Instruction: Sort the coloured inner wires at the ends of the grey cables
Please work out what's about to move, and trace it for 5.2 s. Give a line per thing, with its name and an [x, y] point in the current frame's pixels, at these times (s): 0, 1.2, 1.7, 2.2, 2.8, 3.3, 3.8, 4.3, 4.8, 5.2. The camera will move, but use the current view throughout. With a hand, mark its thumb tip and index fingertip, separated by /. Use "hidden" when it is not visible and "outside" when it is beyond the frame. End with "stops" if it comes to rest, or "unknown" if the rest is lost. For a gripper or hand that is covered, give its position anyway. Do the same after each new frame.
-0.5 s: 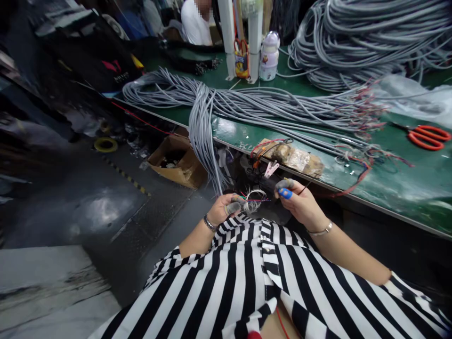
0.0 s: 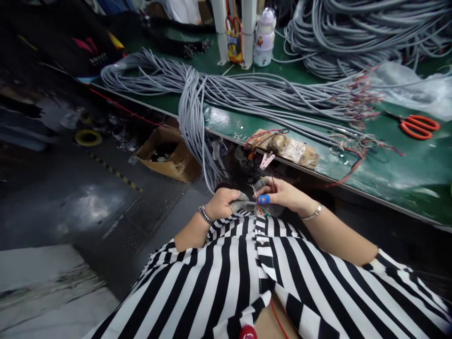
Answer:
grey cable with coloured inner wires: [251, 203] [209, 183] [240, 209] [245, 188] [229, 176] [240, 185] [213, 171] [223, 191] [229, 193] [230, 193]
left hand: [245, 206]/[248, 205] [214, 186]/[216, 199] [235, 211]/[239, 210] [245, 193]/[245, 189] [231, 177]/[230, 179] [243, 191]/[240, 186] [220, 173]/[219, 173] [223, 194]/[227, 187] [228, 196]/[232, 190] [229, 196]/[232, 191]
right hand: [260, 203]/[260, 191] [218, 184]/[211, 177] [246, 178]/[252, 184] [254, 191]/[249, 185] [250, 205]/[253, 208] [243, 185]/[250, 191] [247, 216]/[256, 219] [255, 190]/[256, 198] [245, 194]/[253, 203] [244, 195]/[252, 203]

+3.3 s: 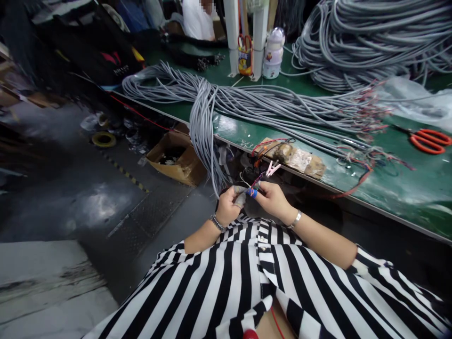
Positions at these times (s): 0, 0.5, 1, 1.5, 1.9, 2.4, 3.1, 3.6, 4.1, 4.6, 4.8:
grey cable with coloured inner wires: [245, 191] [220, 176] [229, 196] [234, 198] [235, 198] [235, 198] [235, 199] [236, 198] [236, 199] [241, 196] [242, 193]
left hand: [248, 197]/[245, 192] [227, 178]/[225, 179] [228, 199]/[232, 192] [234, 201]/[237, 195] [235, 201]/[237, 196] [234, 201]/[237, 196] [233, 202]/[237, 197] [234, 202]/[238, 197] [235, 203]/[238, 197] [241, 194]/[241, 190] [242, 195]/[243, 192]
right hand: [248, 191]/[255, 197] [251, 222]/[260, 226] [260, 197]/[261, 205] [250, 200]/[257, 209] [249, 201]/[256, 210] [249, 201]/[257, 210] [249, 201]/[257, 210] [249, 201]/[256, 210] [250, 202]/[256, 211] [255, 211]/[259, 215] [255, 209]/[258, 215]

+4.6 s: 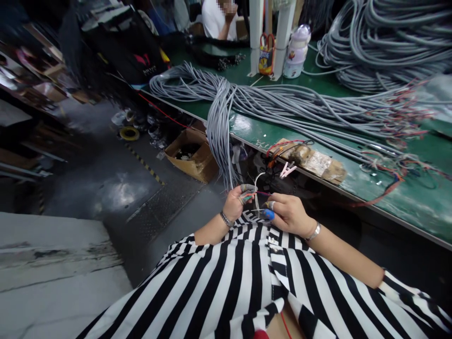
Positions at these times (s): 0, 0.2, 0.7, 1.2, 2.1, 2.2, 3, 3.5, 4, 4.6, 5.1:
grey cable with coloured inner wires: [253, 194] [255, 192] [228, 174] [247, 197] [251, 201] [251, 201] [250, 201] [250, 200] [236, 196] [241, 203] [259, 202]
left hand: [253, 193]/[253, 189] [254, 193]/[255, 191] [232, 173]/[232, 179] [248, 201]/[247, 200] [252, 203]/[252, 200] [252, 203]/[252, 200] [250, 204]/[251, 201] [250, 203]/[249, 197] [234, 192]/[238, 200] [237, 203]/[241, 205] [258, 204]/[257, 202]
right hand: [267, 211]/[270, 215] [267, 208]/[269, 215] [263, 228]/[269, 229] [267, 192]/[267, 190] [255, 204]/[263, 198] [255, 205]/[262, 199] [253, 206]/[261, 200] [254, 204]/[261, 198] [261, 194]/[255, 191] [256, 201]/[248, 204] [292, 188]/[291, 199]

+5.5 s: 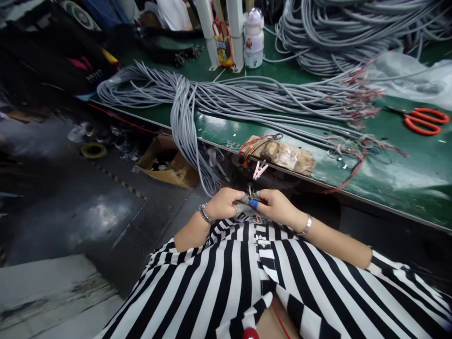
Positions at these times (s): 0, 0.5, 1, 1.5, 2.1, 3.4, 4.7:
grey cable with coloured inner wires: [246, 200] [236, 191] [251, 179] [253, 181] [245, 207] [251, 181] [240, 197]
left hand: [248, 209]/[245, 208] [235, 194]/[234, 190] [250, 181]/[250, 180] [255, 184]/[253, 183] [244, 210]/[243, 207] [252, 183]/[251, 181] [243, 201]/[239, 198]
right hand: [250, 204]/[263, 210] [277, 167]/[269, 181] [266, 161]/[262, 174] [264, 161]/[263, 174] [268, 171]/[263, 183] [266, 160]/[262, 176] [248, 208]/[244, 193]

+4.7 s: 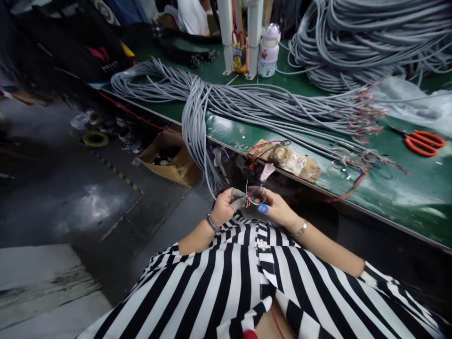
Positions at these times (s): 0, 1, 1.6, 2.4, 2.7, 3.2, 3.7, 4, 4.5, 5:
grey cable with coloured inner wires: [246, 197] [263, 207] [255, 184] [259, 183] [258, 186] [244, 206] [252, 204] [255, 186] [253, 195] [232, 209]
left hand: [248, 201]/[244, 198] [264, 213]/[263, 211] [255, 189]/[256, 185] [262, 186]/[257, 190] [260, 190]/[257, 192] [245, 210]/[245, 207] [254, 208]/[257, 200] [256, 189]/[257, 186] [253, 199]/[254, 197] [230, 196]/[235, 189]
right hand: [254, 207]/[249, 193] [272, 201]/[274, 206] [276, 172]/[268, 186] [272, 166]/[266, 172] [280, 165]/[269, 177] [277, 170]/[266, 183] [273, 166]/[265, 176] [275, 161]/[267, 175] [278, 164]/[269, 177] [289, 181]/[284, 179]

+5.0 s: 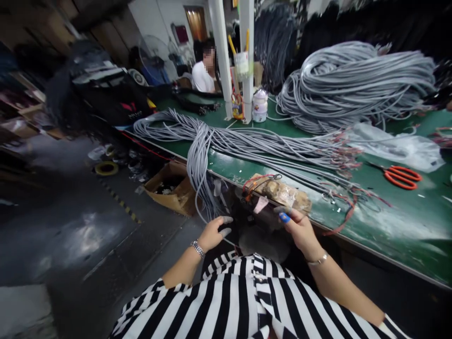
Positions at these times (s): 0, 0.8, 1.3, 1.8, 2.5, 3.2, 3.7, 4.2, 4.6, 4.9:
grey cable with coloured inner wires: hidden [271, 161] [291, 222] [217, 229] [237, 228] [204, 216] [209, 229] [213, 233] [237, 252] [244, 228]
left hand: [228, 228]/[233, 220] [267, 161]/[269, 161] [292, 221]/[295, 214] [230, 236]/[232, 242] [242, 237]/[241, 235] [209, 218]/[211, 219] [206, 231]/[214, 229] [212, 236]/[218, 236] [233, 256]/[237, 254] [242, 230]/[245, 228]
right hand: [281, 214]/[278, 212] [312, 198]/[307, 196] [312, 199]/[307, 194] [289, 218]/[287, 204] [245, 228]/[244, 230] [235, 243]/[230, 241] [219, 222]/[220, 213] [224, 236]/[215, 231] [252, 227]/[260, 236] [279, 209]/[277, 220]

